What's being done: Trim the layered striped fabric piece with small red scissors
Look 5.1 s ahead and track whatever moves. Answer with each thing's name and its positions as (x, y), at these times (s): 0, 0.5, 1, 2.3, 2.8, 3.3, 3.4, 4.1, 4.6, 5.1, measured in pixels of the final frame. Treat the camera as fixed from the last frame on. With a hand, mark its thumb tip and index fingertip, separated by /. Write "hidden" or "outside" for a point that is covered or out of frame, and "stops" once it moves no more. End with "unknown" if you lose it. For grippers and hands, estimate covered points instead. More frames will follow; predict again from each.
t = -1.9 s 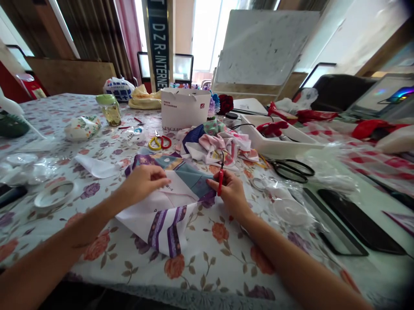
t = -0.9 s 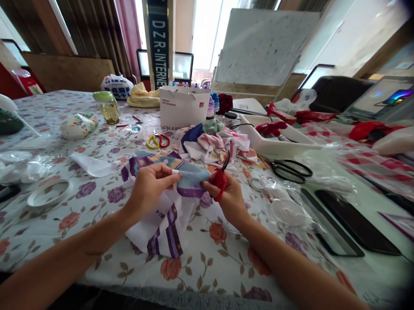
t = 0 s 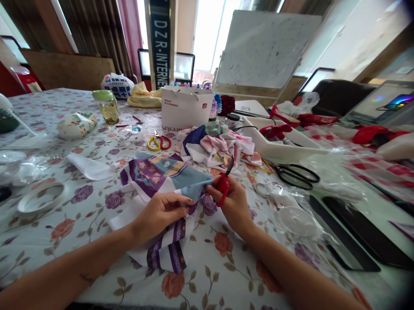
purple, blue and white striped fabric: (169, 189) (164, 203) (164, 213) (160, 184) (161, 184) (162, 185) (162, 185) stops
small red-handled scissors: (224, 183) (214, 198) (190, 234) (196, 228) stops
left hand: (192, 209)/(195, 204) (175, 185)/(177, 175) (182, 196)/(183, 183) (183, 207)/(185, 188) (186, 207)/(186, 188) (187, 207)/(187, 188) (187, 208)/(187, 188) (188, 208)/(189, 189) stops
right hand: (204, 185)/(213, 186) (199, 194)/(202, 205) (178, 256)/(178, 235) (182, 223)/(194, 247) (182, 222)/(193, 247) (183, 222)/(194, 245) (183, 222)/(193, 245) (184, 220)/(195, 244) (183, 222)/(197, 246) (185, 223)/(198, 247)

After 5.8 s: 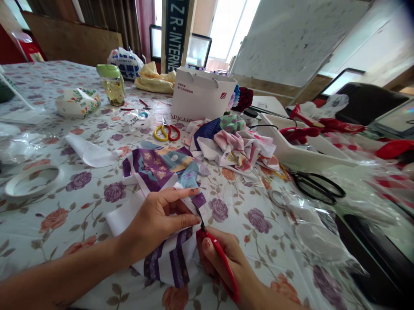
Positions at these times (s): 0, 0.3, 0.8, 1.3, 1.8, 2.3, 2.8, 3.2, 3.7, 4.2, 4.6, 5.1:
purple, blue and white striped fabric: (171, 186) (170, 186) (170, 185) (170, 216) (169, 216) (169, 215) (171, 224) (170, 227) (171, 179) stops
small red-handled scissors: (210, 240) (209, 240) (209, 239) (205, 245) (203, 249) (210, 238) (212, 234) (210, 237) (211, 240) (210, 245) stops
left hand: (203, 218)/(200, 191) (203, 219)/(200, 191) (202, 214)/(201, 188) (187, 185)/(192, 193) (186, 197)/(193, 195) (186, 190)/(189, 181) (193, 205)/(193, 180) (193, 207)/(194, 180) (196, 211)/(197, 182) (197, 217)/(198, 186) (198, 220)/(197, 188) (200, 220)/(200, 186)
right hand: (202, 237)/(209, 263) (202, 237)/(210, 263) (200, 235)/(209, 257) (188, 241)/(207, 256) (185, 247)/(210, 259) (196, 233)/(215, 252) (201, 228)/(214, 250) (196, 232)/(212, 254) (194, 238)/(208, 257) (191, 239)/(211, 257) stops

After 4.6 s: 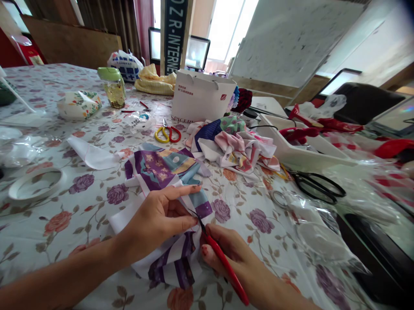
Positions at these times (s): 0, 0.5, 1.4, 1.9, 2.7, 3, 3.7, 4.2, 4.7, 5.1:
right hand: (197, 244)/(211, 257) (195, 243)/(213, 256) (202, 240)/(213, 256) (200, 238)/(213, 256) (201, 241)/(214, 257) (202, 241)/(216, 257) (204, 241)/(218, 261) (203, 241)/(219, 261) (202, 241)/(215, 259) (201, 242)/(216, 258)

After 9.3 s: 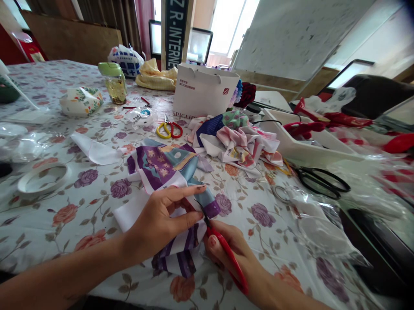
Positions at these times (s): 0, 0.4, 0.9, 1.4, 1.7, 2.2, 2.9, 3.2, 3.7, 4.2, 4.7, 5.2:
left hand: (205, 213)/(206, 188) (206, 214)/(206, 188) (205, 214)/(206, 188) (205, 213)/(205, 186) (202, 205)/(205, 187) (201, 207)/(203, 187) (204, 213)/(207, 191) (204, 213)/(207, 191) (204, 212)/(206, 188) (200, 206)/(204, 187) (202, 210)/(206, 190) (202, 211)/(206, 190)

